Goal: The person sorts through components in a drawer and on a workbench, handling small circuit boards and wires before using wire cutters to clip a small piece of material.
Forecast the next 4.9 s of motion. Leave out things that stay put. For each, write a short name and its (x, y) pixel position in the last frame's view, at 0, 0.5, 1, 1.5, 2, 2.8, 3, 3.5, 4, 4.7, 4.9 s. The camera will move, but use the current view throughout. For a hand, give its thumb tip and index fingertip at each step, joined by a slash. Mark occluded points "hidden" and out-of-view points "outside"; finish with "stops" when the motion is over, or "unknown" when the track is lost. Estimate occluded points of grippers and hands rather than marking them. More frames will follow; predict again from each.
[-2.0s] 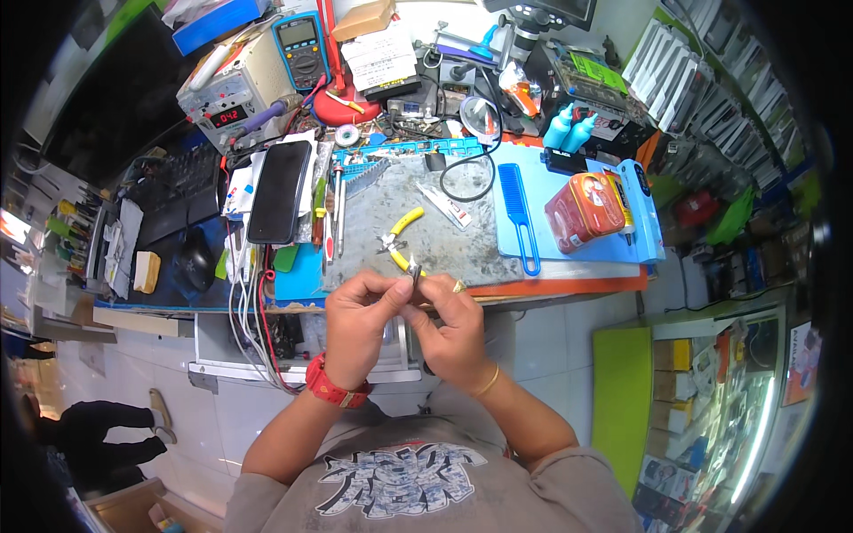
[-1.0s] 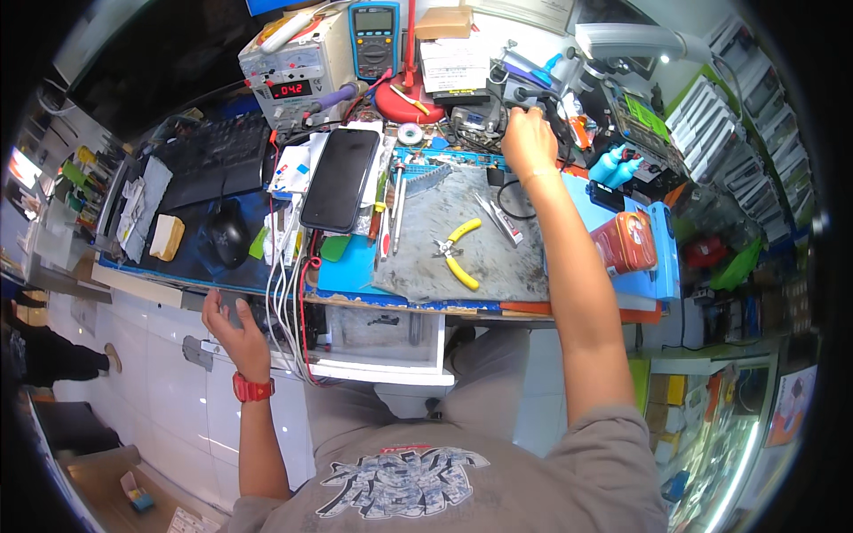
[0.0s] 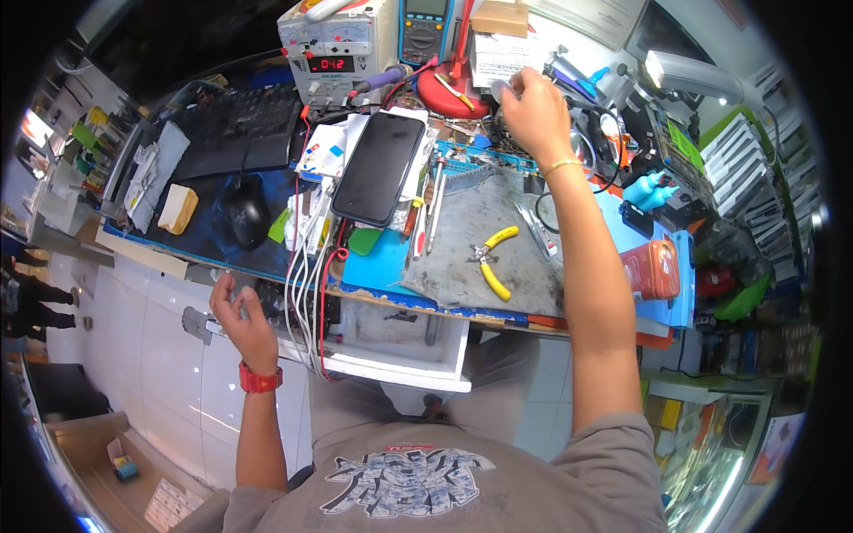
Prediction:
small white spool of solder wick: (501, 91) (504, 116) (506, 144) (507, 143) (507, 143) (480, 111) (472, 103) (454, 84) stops
slim yellow-handled tool: (453, 91) (446, 80) (428, 206) (425, 191) stops
left hand: (246, 291)/(229, 276) (245, 290)/(227, 275) (246, 289)/(228, 274) (247, 288)/(229, 271) (246, 291)/(229, 274) (247, 292)/(231, 276) (247, 291)/(231, 275) (244, 287)/(228, 272) (297, 241)/(291, 212) outside outside
right hand: (505, 94)/(515, 90) (461, 98)/(464, 96) (428, 207)/(437, 208) (492, 133)/(492, 128) (508, 149)/(513, 131) (442, 90)/(445, 92) (453, 92)/(455, 95) (455, 144)/(463, 143) (499, 120)/(505, 132) (521, 283)/(529, 257) (545, 320)/(555, 299)

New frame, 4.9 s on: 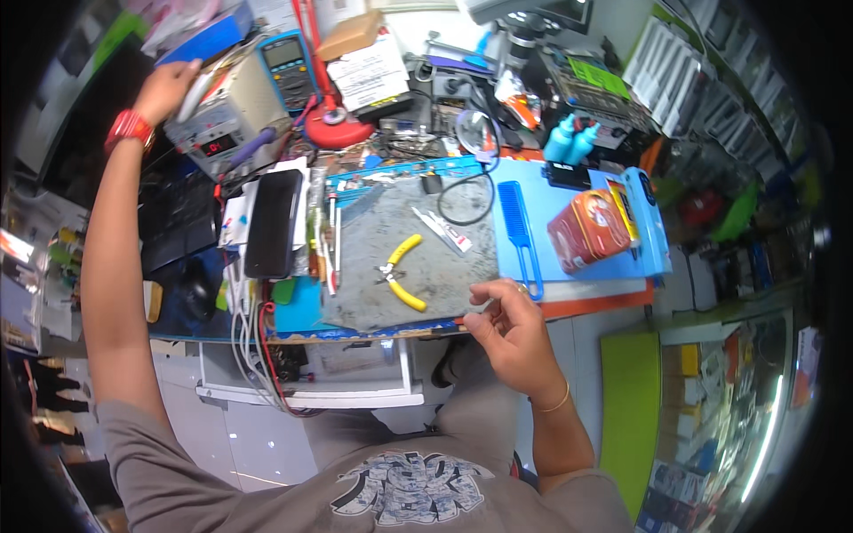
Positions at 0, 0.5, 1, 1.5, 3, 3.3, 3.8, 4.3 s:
small black cylindrical piece: (432, 183) (432, 183) (427, 183) (579, 344) hidden hidden hidden hidden
left hand: (197, 62)/(190, 69) (212, 347)/(192, 332) (202, 358)/(201, 340) (209, 352)/(204, 336) (512, 315)/(517, 306) (480, 373)/(488, 352) (385, 406)/(380, 392) (517, 328)/(520, 300)
right hand: (467, 321)/(474, 295) (451, 204)/(453, 195) (444, 195)/(449, 194) (582, 346)/(582, 339) (646, 264)/(662, 249) (680, 237)/(684, 225) (608, 169)/(613, 163) (538, 177)/(532, 170)

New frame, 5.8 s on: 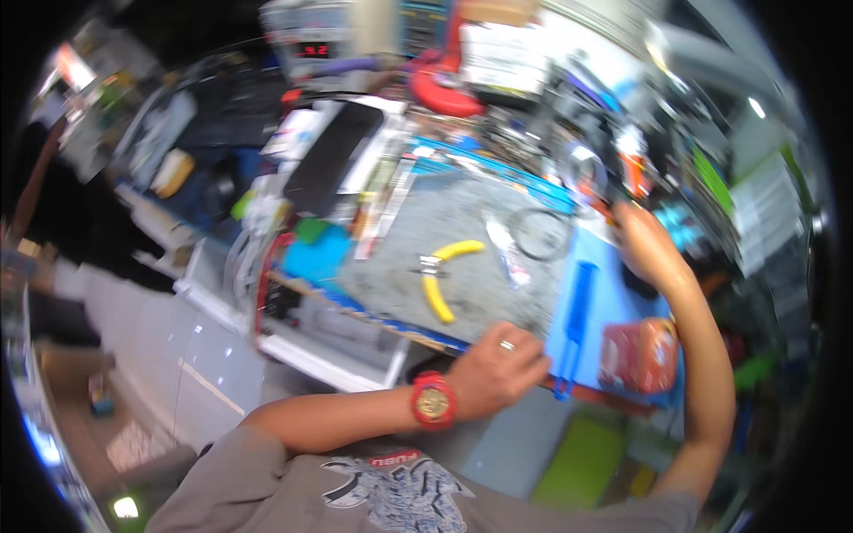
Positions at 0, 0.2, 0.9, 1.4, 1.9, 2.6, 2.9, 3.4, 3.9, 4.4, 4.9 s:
small white glue tube: (507, 251) (507, 251) (507, 251) (507, 251) (507, 251) (507, 251) (518, 245) (389, 200) (388, 224) (395, 214) (395, 214)
left hand: (526, 378)/(541, 359) (508, 396)/(525, 378) (341, 391)/(338, 374) (354, 353)/(387, 337) (153, 126)/(155, 122) (271, 332)/(248, 292) (315, 340)/(298, 315) (329, 339)/(319, 315) (332, 336)/(325, 316) (334, 341)/(329, 321) (334, 342)/(328, 323)
right hand: (621, 229)/(622, 222) (618, 227)/(619, 226) (640, 233)/(638, 224) (355, 368)/(361, 356) (342, 378)/(359, 381) (516, 253)/(518, 242) (519, 266)/(528, 250) (372, 209)/(405, 204) (404, 222)/(410, 207) (484, 143)/(483, 137) (460, 143)/(469, 136)

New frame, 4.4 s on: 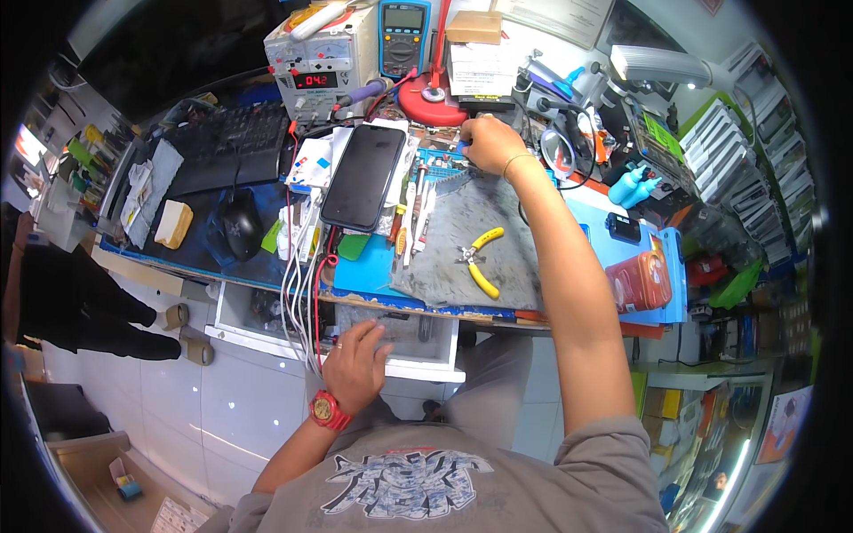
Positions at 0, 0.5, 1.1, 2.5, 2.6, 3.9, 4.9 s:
left hand: (386, 346)/(380, 329) (387, 348)/(380, 330) (386, 347)/(380, 330) (454, 479)/(436, 461) (435, 471)/(403, 446) (287, 359)/(276, 343) (298, 374)/(288, 362)
right hand: (471, 145)/(468, 140) (453, 148)/(457, 141) (458, 143)/(456, 139) (473, 150)/(478, 146) (474, 151)/(478, 146) (552, 230)/(556, 228) (533, 258)/(533, 242)

